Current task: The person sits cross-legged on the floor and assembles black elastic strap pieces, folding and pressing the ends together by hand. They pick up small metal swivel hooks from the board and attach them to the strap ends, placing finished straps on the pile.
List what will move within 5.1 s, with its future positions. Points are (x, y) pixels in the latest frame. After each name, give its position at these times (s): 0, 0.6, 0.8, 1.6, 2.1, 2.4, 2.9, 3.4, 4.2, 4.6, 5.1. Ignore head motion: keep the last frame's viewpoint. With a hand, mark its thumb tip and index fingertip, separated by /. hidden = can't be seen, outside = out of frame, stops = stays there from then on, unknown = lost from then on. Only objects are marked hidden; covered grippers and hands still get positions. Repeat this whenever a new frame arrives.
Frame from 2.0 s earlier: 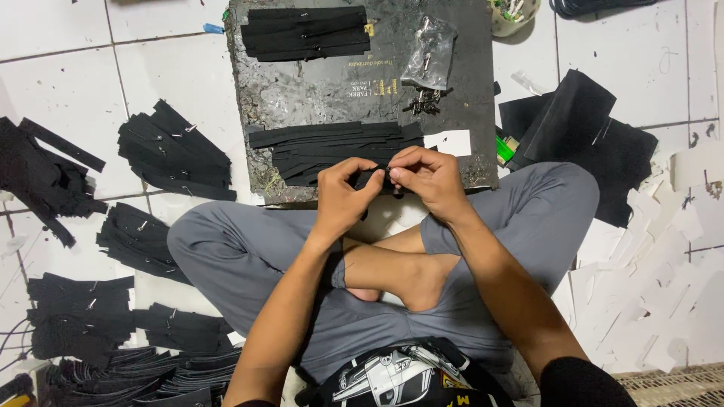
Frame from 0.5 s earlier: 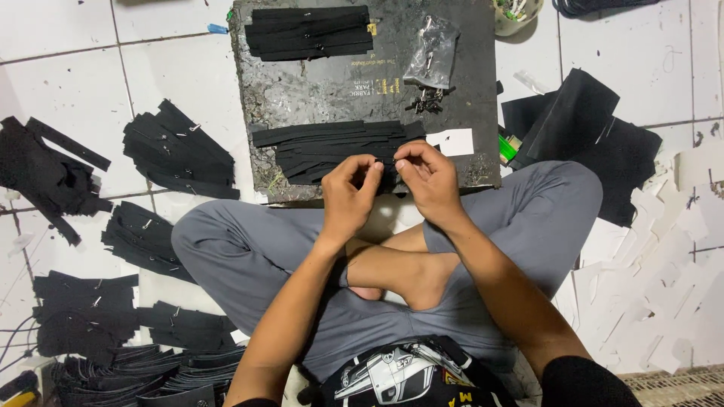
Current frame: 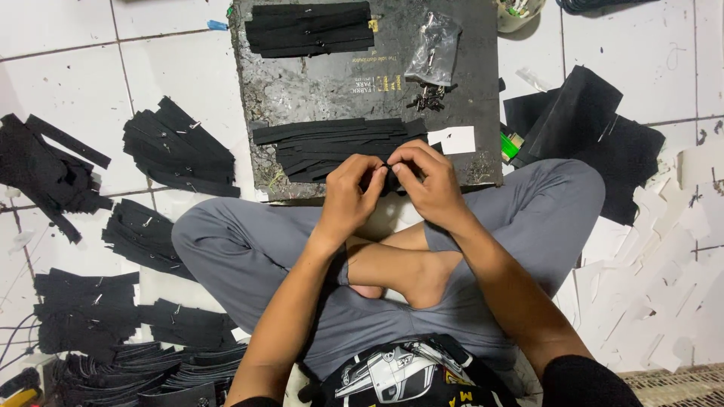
black fabric strap: (389, 179) (392, 181) (392, 177) (394, 178) (392, 180) (393, 179) (389, 176) (378, 177) (372, 171) (361, 167) (327, 71)
small metal hook: (388, 166) (393, 165) (390, 157) (393, 161) hidden hidden hidden (375, 169) (375, 172) (371, 176) (332, 72)
left hand: (383, 167)/(382, 169) (386, 172)/(387, 170) (382, 170)/(384, 168) (391, 174)/(394, 174) (389, 174)/(392, 174) (393, 174)/(394, 174) (380, 167)/(383, 160) (350, 148)/(354, 148) (347, 145)/(351, 154) (318, 148)/(321, 155) (265, 66)/(267, 75)
right hand: (396, 165)/(389, 164) (396, 167)/(398, 162) (402, 163)/(399, 152) (395, 169)/(393, 158) (395, 167)/(395, 163) (398, 166)/(397, 163) (397, 169)/(397, 167) (385, 183)/(380, 175) (384, 174)/(379, 174) (382, 178)/(376, 175) (384, 74)/(384, 47)

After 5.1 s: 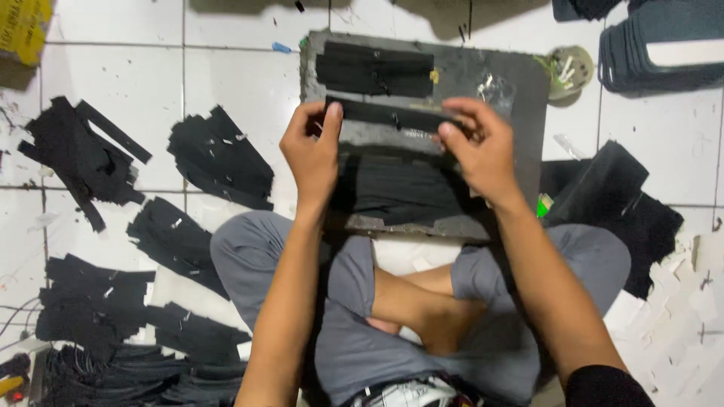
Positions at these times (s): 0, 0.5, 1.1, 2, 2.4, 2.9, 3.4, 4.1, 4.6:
black fabric strap: (390, 115) (370, 78) (375, 83) (375, 83) hidden hidden hidden hidden hidden
small metal hook: (396, 118) (375, 78) (381, 84) (381, 84) hidden hidden hidden hidden hidden
black fabric strap: hidden hidden (420, 203) (440, 213) (452, 220) (436, 223) (425, 225) (432, 223) (423, 225)
left hand: (338, 103)/(335, 110) (337, 92)/(344, 74) (407, 202)/(409, 190) (432, 217)/(431, 184) (435, 236)/(447, 204) (434, 221)/(434, 214) (421, 211)/(422, 216) (424, 211)/(425, 211) (416, 208)/(419, 212)
right hand: (444, 127)/(448, 103) (404, 108)/(401, 88) (434, 200)/(434, 187) (456, 220)/(473, 188) (461, 229)/(476, 178) (432, 232)/(437, 180) (432, 218)/(432, 212) (443, 211)/(439, 201) (467, 171)/(470, 164)

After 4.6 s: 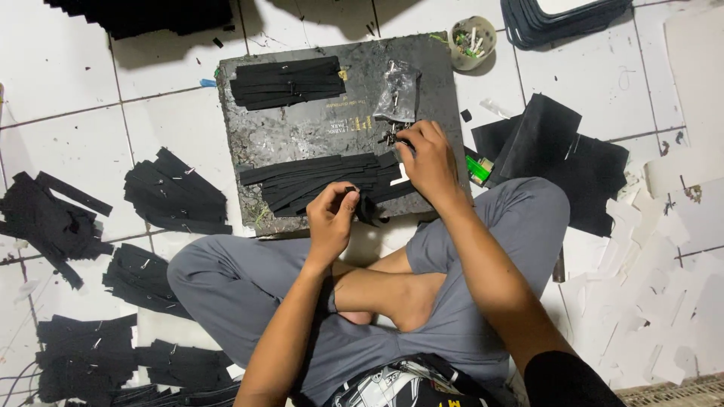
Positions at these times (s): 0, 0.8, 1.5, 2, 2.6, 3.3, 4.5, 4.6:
small metal hook: (395, 138) (393, 178) (388, 180) (379, 190) (376, 195) (380, 191) (374, 195) (374, 194)
left hand: (354, 192)/(359, 195) (342, 182)/(347, 181) (353, 188)/(355, 185) (367, 198)/(368, 200) (365, 199)/(365, 201) (366, 193)/(365, 195) (367, 196)/(366, 203) (369, 198)/(367, 203)
right hand: (399, 145)/(399, 138) (397, 181)/(394, 174) (394, 183)/(389, 173) (384, 191)/(384, 183) (379, 196)/(378, 189) (383, 191)/(379, 185) (381, 191)/(373, 193) (382, 192)/(373, 193)

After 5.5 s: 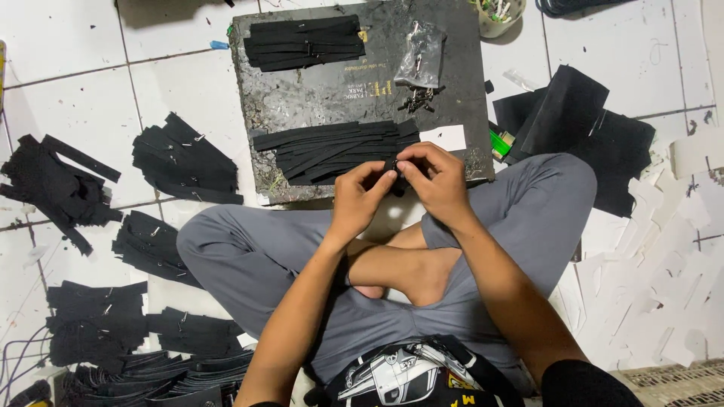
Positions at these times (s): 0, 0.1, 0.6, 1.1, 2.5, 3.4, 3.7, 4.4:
black fabric strap: (395, 177) (394, 182) (394, 180) (394, 177) (391, 179) (390, 180) (389, 178) (375, 177)
small metal hook: (394, 163) (393, 163) (393, 163) (392, 158) hidden hidden hidden (374, 170)
left hand: (392, 176)/(391, 172) (392, 175)/(393, 171) (392, 173)/(393, 172) (388, 169)/(388, 169) (390, 172)/(391, 171) (386, 175)/(390, 175) (380, 171)/(383, 167) (350, 154)/(353, 151)
right hand: (401, 164)/(399, 159) (395, 169)/(396, 164) (396, 168)/(397, 163) (397, 169)/(397, 163) (390, 167)/(392, 160) (391, 166)/(391, 166) (392, 167)/(393, 166) (382, 180)/(377, 171)

